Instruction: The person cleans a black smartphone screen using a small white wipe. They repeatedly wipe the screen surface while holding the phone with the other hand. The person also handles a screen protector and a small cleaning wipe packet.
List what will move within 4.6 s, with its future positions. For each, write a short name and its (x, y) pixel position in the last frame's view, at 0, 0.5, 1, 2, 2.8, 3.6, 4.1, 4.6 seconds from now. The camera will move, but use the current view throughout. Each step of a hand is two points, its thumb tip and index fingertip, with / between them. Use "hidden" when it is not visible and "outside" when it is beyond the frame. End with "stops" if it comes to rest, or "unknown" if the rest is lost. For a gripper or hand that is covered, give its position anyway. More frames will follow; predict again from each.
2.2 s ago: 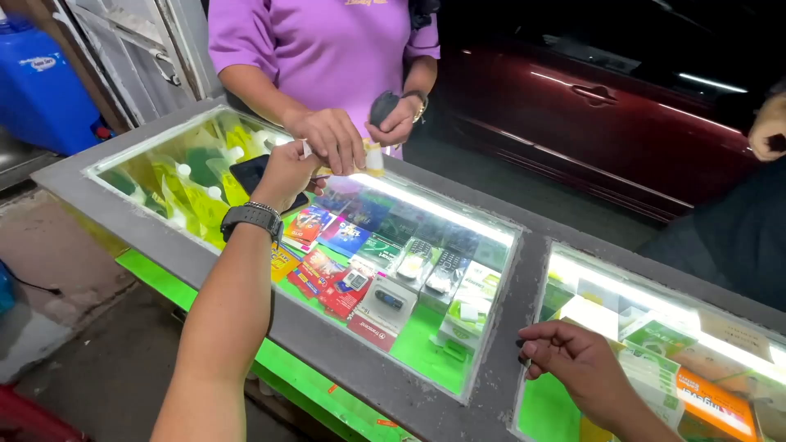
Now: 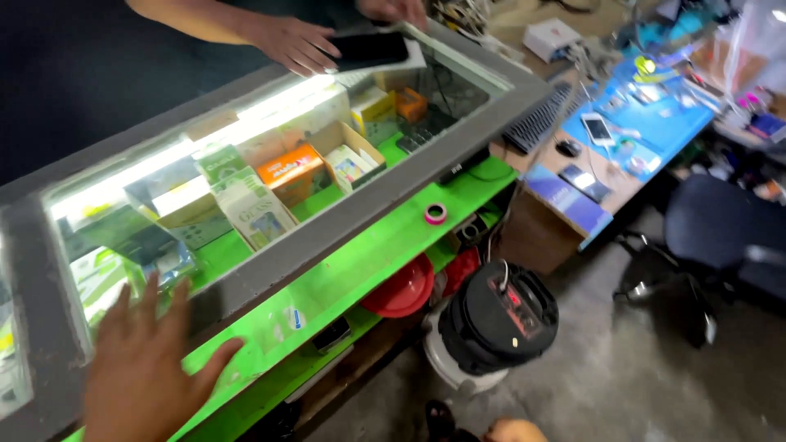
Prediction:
black smartphone: (366, 50) (366, 50) (366, 50) (366, 50) (366, 50) (397, 55) (319, 139) (251, 171)
left hand: (240, 342)/(185, 276) (296, 275)/(240, 258) (297, 275)/(253, 256) (290, 262)/(254, 267) (226, 165)/(218, 158) (229, 164)/(223, 158) (199, 130)/(221, 138) (206, 150)/(230, 152)

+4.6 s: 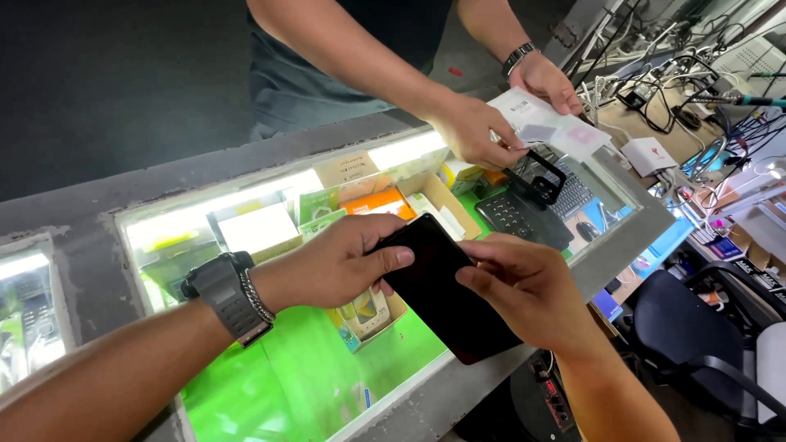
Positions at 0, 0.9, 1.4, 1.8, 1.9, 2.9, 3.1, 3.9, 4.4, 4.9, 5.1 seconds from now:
black smartphone: (452, 289) (420, 244) (397, 270) (400, 273) (401, 276) (366, 237) (369, 236) (363, 238) (387, 243) (400, 285) (388, 319)
black-framed clear phone case: (531, 173) (531, 173) (531, 173) (531, 173) (531, 173) (530, 188) (566, 185) (586, 202) stops
clear bubble wrap pouch: hidden hidden hidden hidden hidden hidden hidden (537, 219) (503, 269) (400, 358) (400, 358)
left hand: (409, 253)/(420, 252) (389, 221)/(392, 210) (363, 312)/(350, 247) (370, 322)/(359, 246) (380, 332)/(366, 243) (352, 285)/(359, 243) (359, 274)/(342, 256) (352, 275)/(346, 257) (369, 290)/(356, 262) (371, 344)/(360, 280) (374, 379)/(339, 317)
right hand: (460, 277)/(457, 248) (438, 301)/(446, 222) (430, 302)/(400, 232) (434, 300)/(405, 229) (434, 306)/(407, 231) (541, 196)/(531, 188) (589, 205)/(573, 198) (489, 251)/(488, 221) (462, 348)/(462, 271) (471, 391)/(462, 353) (466, 364)/(485, 313)

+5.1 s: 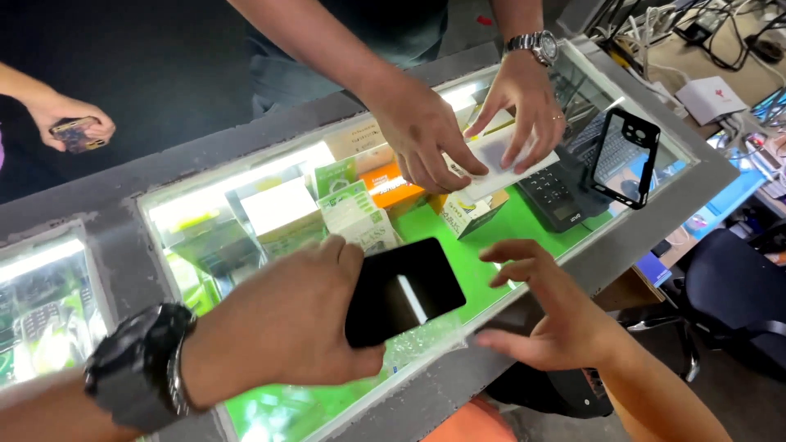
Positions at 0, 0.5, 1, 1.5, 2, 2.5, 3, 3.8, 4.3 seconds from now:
black smartphone: (395, 295) (390, 310) (392, 295) (411, 268) (492, 173) (474, 163) (417, 261) (390, 271) (390, 271)
left hand: (381, 355)/(345, 294) (361, 361)/(352, 296) (347, 360)/(334, 279) (295, 347)/(329, 231) (345, 314)/(339, 227) (336, 302)/(336, 232) (312, 283)/(332, 236) (306, 274)/(341, 231) (305, 280)/(337, 238)
right hand: (480, 339)/(498, 287) (440, 356)/(418, 266) (443, 337)/(404, 244) (462, 293)/(415, 245) (557, 213)/(458, 242) (545, 195)/(449, 238) (455, 293)/(417, 225) (495, 162)/(484, 150) (491, 165)/(494, 153)

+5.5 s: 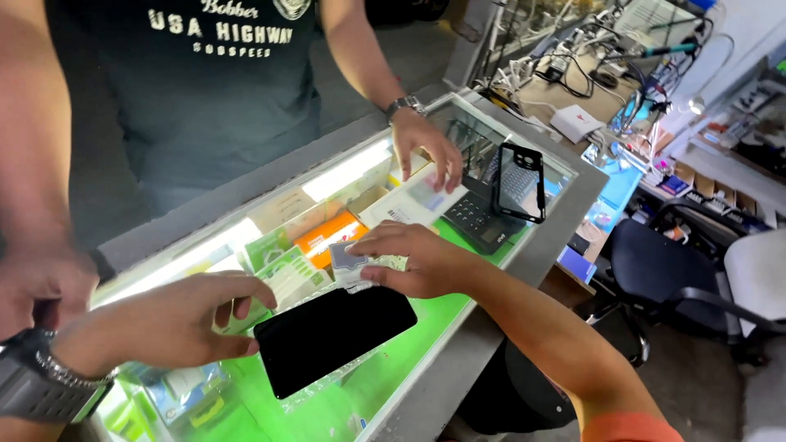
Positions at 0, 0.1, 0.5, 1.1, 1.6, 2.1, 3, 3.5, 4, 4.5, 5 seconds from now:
white paper sleeve: (414, 203) (414, 203) (410, 213) (408, 212) (398, 191) (304, 237) (264, 251) (177, 309) (174, 321) (182, 293) (206, 284)
black-edged glass screen protector: hidden hidden hidden hidden hidden hidden (335, 223) (340, 242) (315, 242) (413, 274) (369, 311)
pink and green wipe packet: hidden hidden hidden hidden hidden hidden hidden hidden (151, 347) (152, 327) (170, 325)
left hand: (257, 350)/(270, 316) (253, 351)/(269, 318) (255, 351)/(267, 317) (245, 357)/(264, 310) (262, 331)/(263, 282) (277, 302)/(245, 203) (233, 323)/(224, 214) (179, 365)/(164, 274) (141, 291)/(168, 277) (123, 281)/(172, 254) (143, 276)/(185, 258)
right hand: (365, 276)/(348, 253) (390, 228)/(368, 220) (413, 240)/(396, 220) (389, 231)/(401, 229) (403, 199)/(406, 203) (354, 247)/(360, 218) (380, 185)/(374, 197) (390, 168)/(387, 180) (377, 186)/(371, 189) (368, 193)/(373, 204) (332, 259)/(347, 249)

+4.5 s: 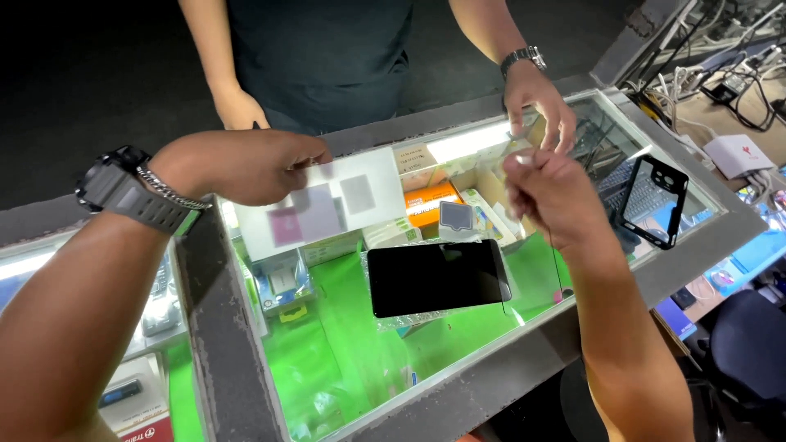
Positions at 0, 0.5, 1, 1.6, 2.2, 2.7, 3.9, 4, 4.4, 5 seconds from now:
white paper sleeve: (322, 204) (324, 206) (386, 209) (348, 183) (166, 204) (238, 184) (318, 182) (321, 181) (290, 150) (212, 119)
black-edged glass screen protector: (531, 252) (469, 275) (462, 288) (462, 288) (456, 294) (455, 295) (457, 280) (457, 280) (457, 280) (456, 296)
pink and green wipe packet: (302, 221) (321, 223) (362, 218) (356, 184) hidden hidden (317, 229) (328, 227) (334, 213) (349, 206)
left hand: (296, 175)/(329, 167) (315, 175)/(344, 172) (371, 195)/(390, 178) (331, 156)/(305, 160) (299, 169)/(252, 165) (318, 161)/(281, 176) (341, 176)/(322, 179) (350, 184)/(338, 172) (347, 135)/(334, 145) (223, 35)/(232, 41)
right hand: (510, 161)/(511, 173) (451, 215)/(464, 211) (455, 201)/(456, 200) (424, 208)/(419, 190) (356, 219)/(351, 206) (348, 213)/(352, 150) (358, 233)/(357, 222) (359, 235)/(363, 220) (358, 242)/(362, 238) (373, 214)/(378, 216)

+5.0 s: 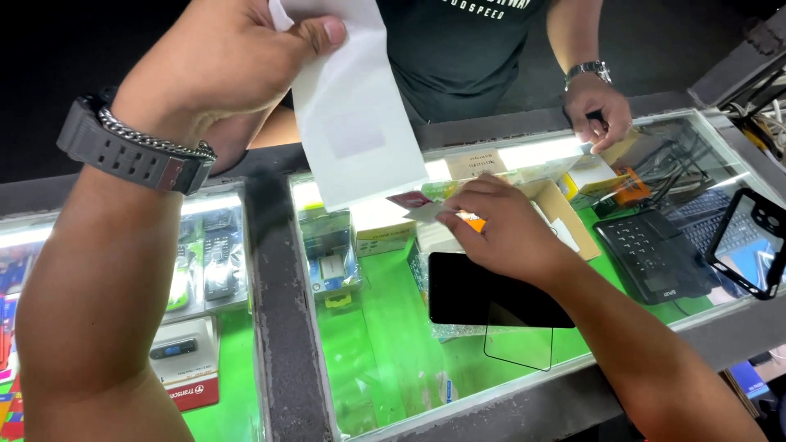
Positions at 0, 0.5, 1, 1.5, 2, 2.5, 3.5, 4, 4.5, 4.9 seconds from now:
black smartphone: (500, 291) (500, 291) (500, 291) (506, 291) (499, 317) (498, 336) (501, 329) stops
white paper sleeve: (350, 110) (298, 240) (407, 246) (407, 246) (407, 246) (407, 246) (589, 226) (571, 240) (588, 237) (585, 238)
black-edged glass screen protector: (519, 313) (516, 307) (525, 296) (536, 282) (621, 168) (563, 239) (665, 207) (603, 233) (597, 227) (602, 242)
clear bubble wrap pouch: (491, 298) (491, 298) (491, 298) (500, 298) (498, 307) (488, 330) (493, 302) stops
left hand: (338, 24)/(344, 30) (349, 214)/(328, 197) (411, 220)/(400, 194) (463, 345)/(480, 257) (479, 379)/(467, 287) (449, 357)/(411, 275) (578, 240)/(600, 209) (548, 215)/(549, 187) (548, 243)/(552, 221) (527, 215)/(520, 204)
right hand: (442, 217)/(446, 219) (467, 223)/(478, 205) (551, 225)/(553, 199) (560, 264)/(555, 215) (629, 123)/(615, 118) (548, 201)/(528, 206) (662, 146)/(647, 121) (582, 206)/(563, 201) (578, 193)/(564, 190) (583, 207)/(574, 206)

